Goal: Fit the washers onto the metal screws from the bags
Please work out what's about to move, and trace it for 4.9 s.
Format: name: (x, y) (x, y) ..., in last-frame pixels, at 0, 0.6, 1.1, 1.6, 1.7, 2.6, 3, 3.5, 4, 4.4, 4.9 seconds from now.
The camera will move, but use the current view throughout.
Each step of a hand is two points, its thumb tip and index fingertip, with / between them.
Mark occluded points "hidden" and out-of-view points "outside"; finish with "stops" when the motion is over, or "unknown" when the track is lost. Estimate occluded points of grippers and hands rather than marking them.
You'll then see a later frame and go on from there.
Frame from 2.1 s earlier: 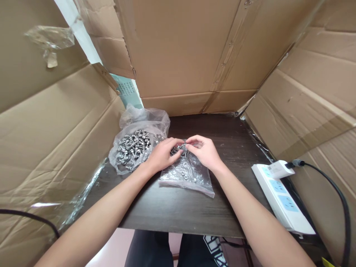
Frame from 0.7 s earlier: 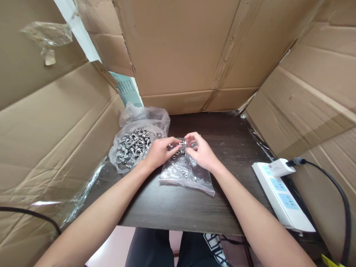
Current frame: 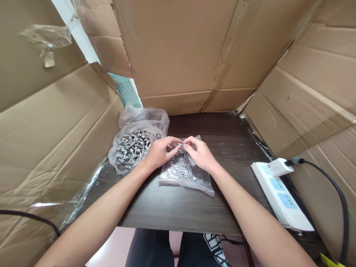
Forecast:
right hand: (183, 145)/(183, 146) (185, 141)/(187, 151) (184, 143)/(186, 151) (184, 141)/(188, 153) (185, 141)/(188, 152) (185, 141)/(187, 152) (185, 141)/(187, 151) (184, 142)/(187, 152) (185, 143)/(186, 151) (185, 142)/(187, 152) (184, 146)/(186, 148)

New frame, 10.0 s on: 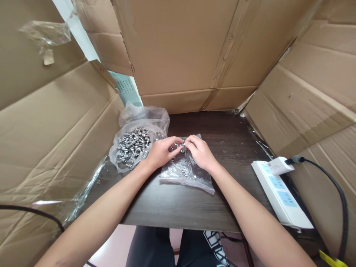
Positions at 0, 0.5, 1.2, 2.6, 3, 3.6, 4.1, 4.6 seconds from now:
right hand: (186, 141)/(187, 149) (186, 140)/(188, 151) (185, 140)/(187, 151) (185, 142)/(186, 150) (184, 143)/(185, 146) (185, 146)/(185, 141) (187, 145)/(185, 140) (186, 140)/(188, 152)

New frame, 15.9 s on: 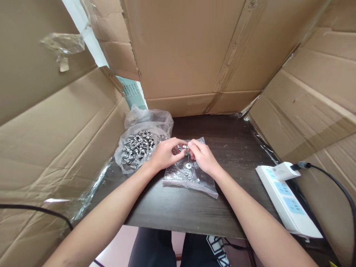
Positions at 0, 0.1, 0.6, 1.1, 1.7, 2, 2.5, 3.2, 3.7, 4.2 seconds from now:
silver metal screw: (185, 148) (177, 143) (147, 135) hidden hidden hidden hidden hidden hidden hidden
silver metal screw: hidden hidden hidden (185, 152) (185, 150) (185, 148) (183, 145) (184, 145) (186, 145) (176, 136)
small metal washer: hidden hidden hidden hidden (189, 151) (192, 146) (186, 146) (186, 147) (188, 144) (173, 136)
left hand: (183, 150)/(186, 145) (175, 145)/(177, 142) (151, 136)/(150, 131) (186, 156)/(188, 151) (184, 152)/(187, 151) (183, 150)/(187, 147) (182, 146)/(186, 140) (185, 146)/(187, 145) (187, 147)/(186, 144) (173, 138)/(173, 135)
right hand: (188, 142)/(191, 152) (190, 141)/(191, 150) (194, 149)/(192, 149) (191, 154)/(189, 154) (190, 152)/(191, 153) (192, 148)/(192, 147) (186, 148)/(185, 147) (186, 149)/(186, 148) (189, 149)/(191, 150) (180, 159)/(174, 158)

